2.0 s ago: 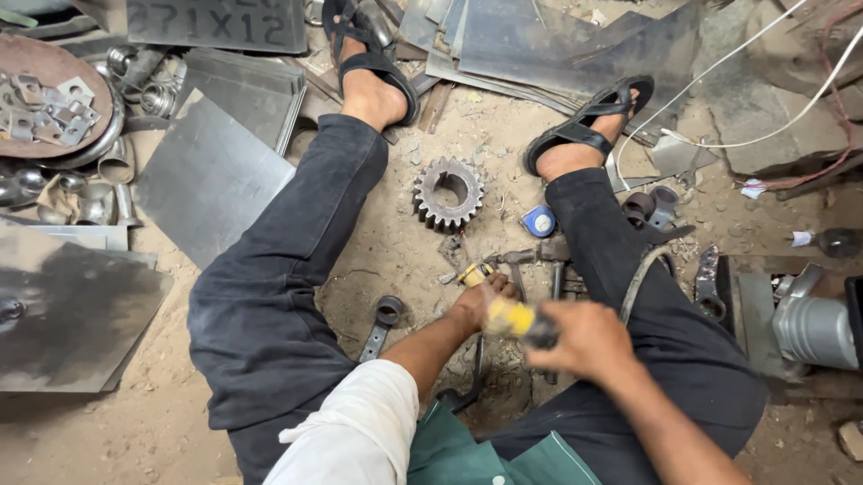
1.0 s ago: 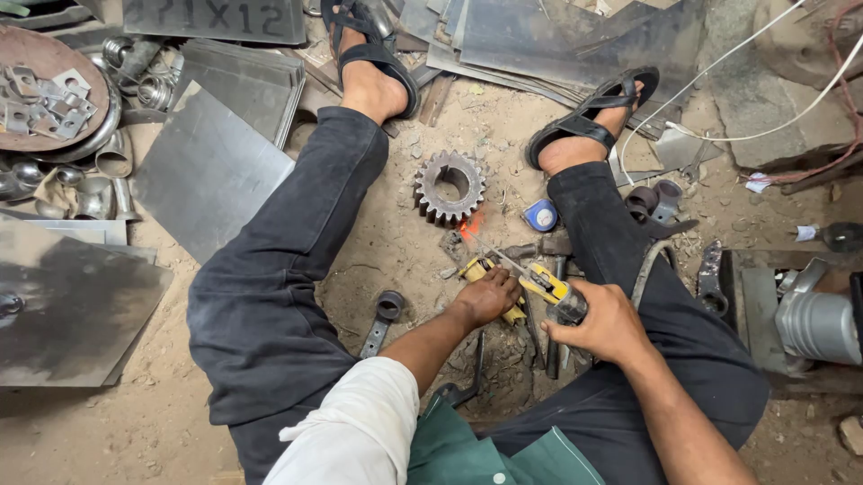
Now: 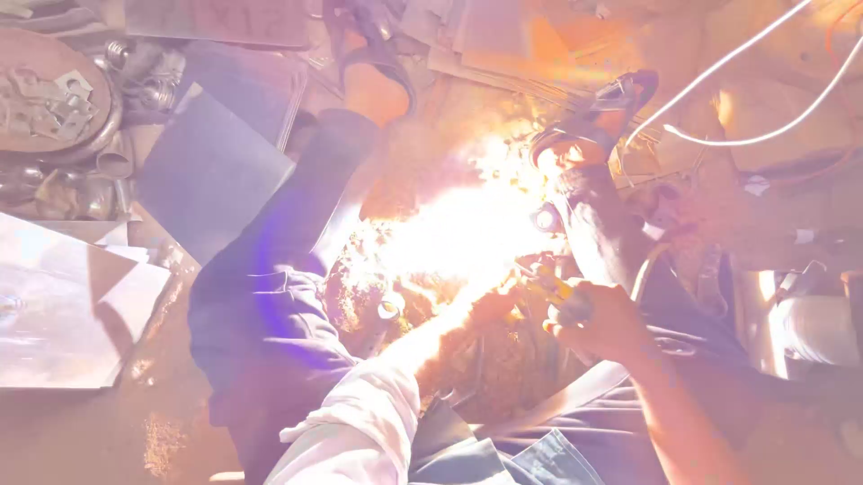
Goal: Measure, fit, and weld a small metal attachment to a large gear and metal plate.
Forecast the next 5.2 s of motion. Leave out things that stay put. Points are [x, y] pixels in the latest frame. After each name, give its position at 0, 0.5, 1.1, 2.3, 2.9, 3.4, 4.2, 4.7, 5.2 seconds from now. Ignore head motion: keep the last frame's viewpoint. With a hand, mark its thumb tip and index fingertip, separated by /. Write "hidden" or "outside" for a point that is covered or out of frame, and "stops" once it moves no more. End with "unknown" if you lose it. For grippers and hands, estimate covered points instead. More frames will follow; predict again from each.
yellow and black welding electrode holder: [557, 294] [637, 301] [637, 297] [569, 292] [563, 285] [563, 283] [608, 295] [634, 291] [630, 290]
left hand: [506, 304]/[512, 289] [509, 315]/[525, 297] [506, 323]/[520, 312] [506, 323]/[519, 313] [504, 324]/[520, 314] [508, 321]/[515, 314] [507, 324]/[519, 314] stops
right hand: [552, 329]/[566, 303] [620, 337]/[618, 305] [614, 326]/[621, 300] [564, 326]/[573, 289] [558, 319]/[567, 282] [557, 318]/[569, 290] [599, 332]/[592, 298] [615, 330]/[616, 305] [612, 328]/[614, 303]

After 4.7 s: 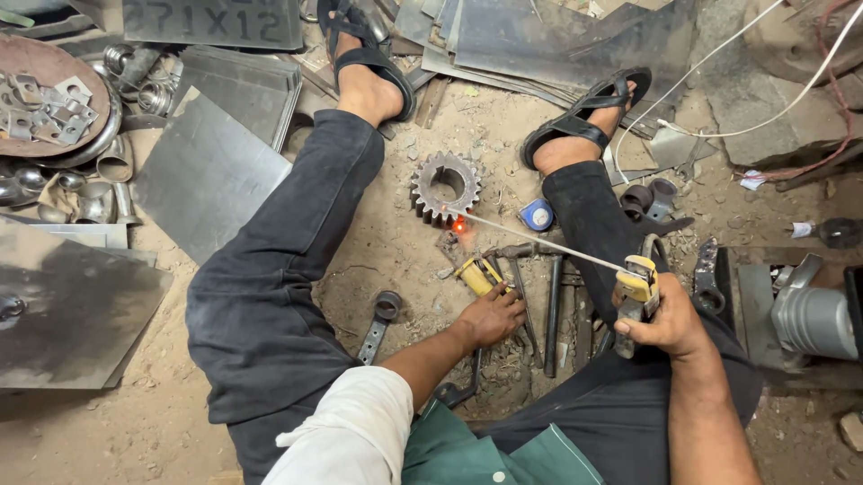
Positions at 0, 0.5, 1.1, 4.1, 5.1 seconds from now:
metal ring with perforated flat strip: [379, 323] [379, 323] [379, 323] [404, 322] [474, 313]
left hand: [514, 327]/[523, 315] [510, 327]/[525, 314] [511, 326]/[524, 315] [408, 301]/[409, 287] [465, 330]/[467, 285]
right hand: [619, 328]/[621, 303] [616, 327]/[618, 301] [615, 327]/[618, 303] [782, 479]/outside [476, 309]/[476, 275]

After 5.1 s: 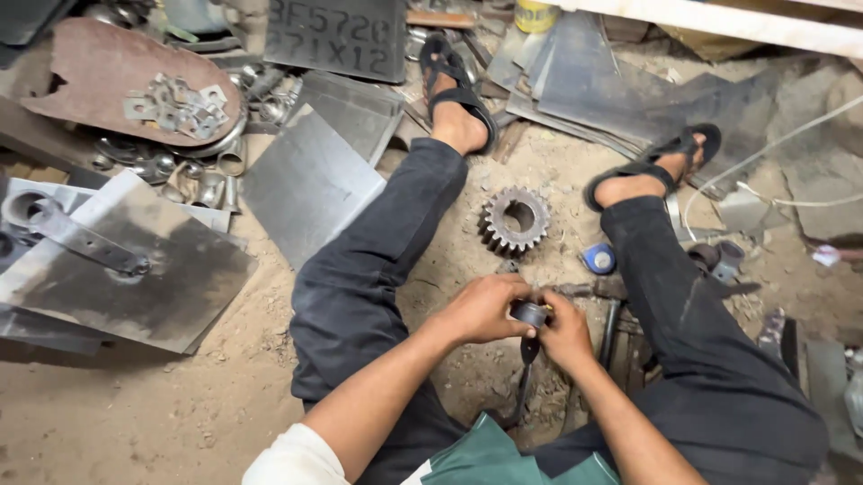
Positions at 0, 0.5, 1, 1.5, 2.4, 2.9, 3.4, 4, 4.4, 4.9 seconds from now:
metal ring with perforated flat strip: [530, 323] [548, 305] [553, 310] [556, 310] [661, 303] [682, 296] [665, 295] [652, 300] [599, 297] [531, 313]
square steel plate with bent edge: [310, 185] [318, 183] [315, 181] [286, 178] [496, 194] [533, 210] [531, 222] [545, 222] [520, 204] [519, 181]
left hand: [527, 328]/[534, 289] [293, 232]/[275, 233] [293, 227]/[289, 249] [257, 202]/[261, 209] [429, 230]/[439, 230] [483, 229]/[486, 232] [484, 241]/[485, 246] [499, 228]/[488, 242] [464, 212]/[460, 224] [467, 192]/[455, 205]
right hand: [531, 321]/[535, 290] [528, 303]/[537, 298] [531, 305]/[550, 303] [534, 303]/[553, 297] [650, 281]/[662, 273] [746, 309]/[706, 277] [727, 302]/[686, 269] [727, 304]/[667, 268] [645, 283]/[610, 272] [543, 303]/[533, 288]

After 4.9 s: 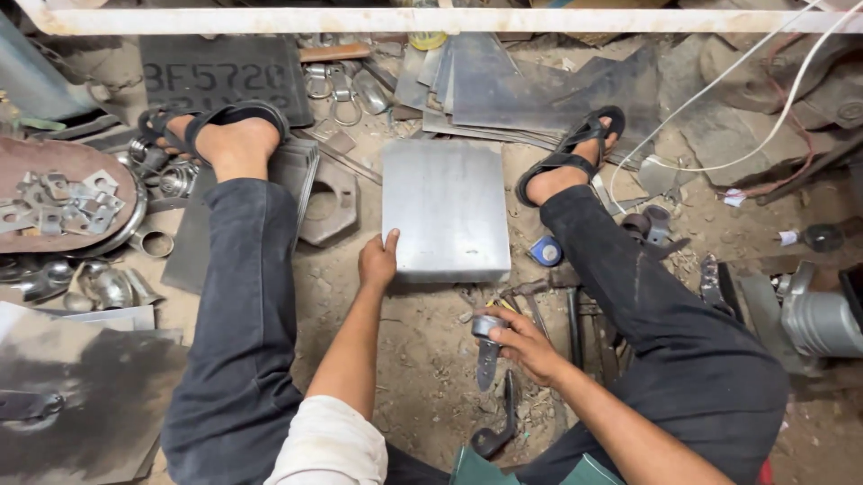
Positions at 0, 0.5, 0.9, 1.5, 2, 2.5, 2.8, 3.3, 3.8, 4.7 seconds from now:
metal ring with perforated flat strip: [488, 342] [492, 328] [416, 338] [367, 282] [363, 279] [383, 245] [409, 243] [429, 261] [434, 255] [436, 250]
square steel plate with bent edge: [445, 210] [443, 209] [443, 209] [439, 208] [459, 153] [495, 82] [496, 95] stops
small hammer with thin metal handle: [534, 309] [534, 309] [534, 309] [534, 309] [534, 309] [534, 309] [534, 309] [534, 309] [538, 335] [514, 278]
left hand: [397, 231]/[390, 245] [486, 335]/[493, 281] [410, 331]/[410, 308] [359, 280]/[351, 259] [356, 274]/[344, 250] [370, 247]/[352, 223] [405, 251]/[382, 233] [417, 277]/[396, 241] [426, 275]/[403, 244] [427, 273]/[405, 240]
right hand: [497, 331]/[484, 315] [513, 298]/[485, 306] [484, 297]/[488, 285] [479, 233]/[483, 237] [512, 179]/[507, 185] [483, 128]/[475, 140] [494, 203]/[488, 204] [542, 308]/[544, 296] [530, 323]/[538, 316] [515, 266]/[510, 266]

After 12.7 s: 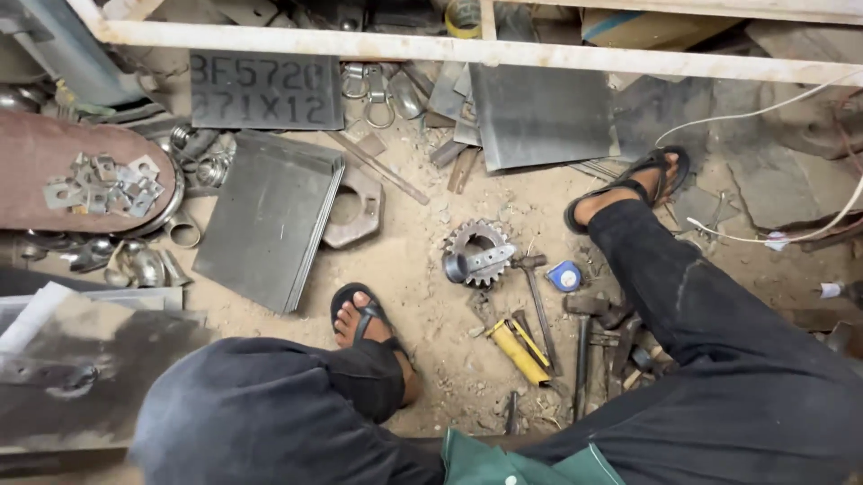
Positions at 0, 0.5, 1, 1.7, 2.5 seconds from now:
metal ring with perforated flat strip: [476, 263] [476, 263] [476, 263] [476, 263] [482, 238]
small hammer with thin metal handle: [539, 307] [539, 307] [539, 307] [539, 307] [540, 278]

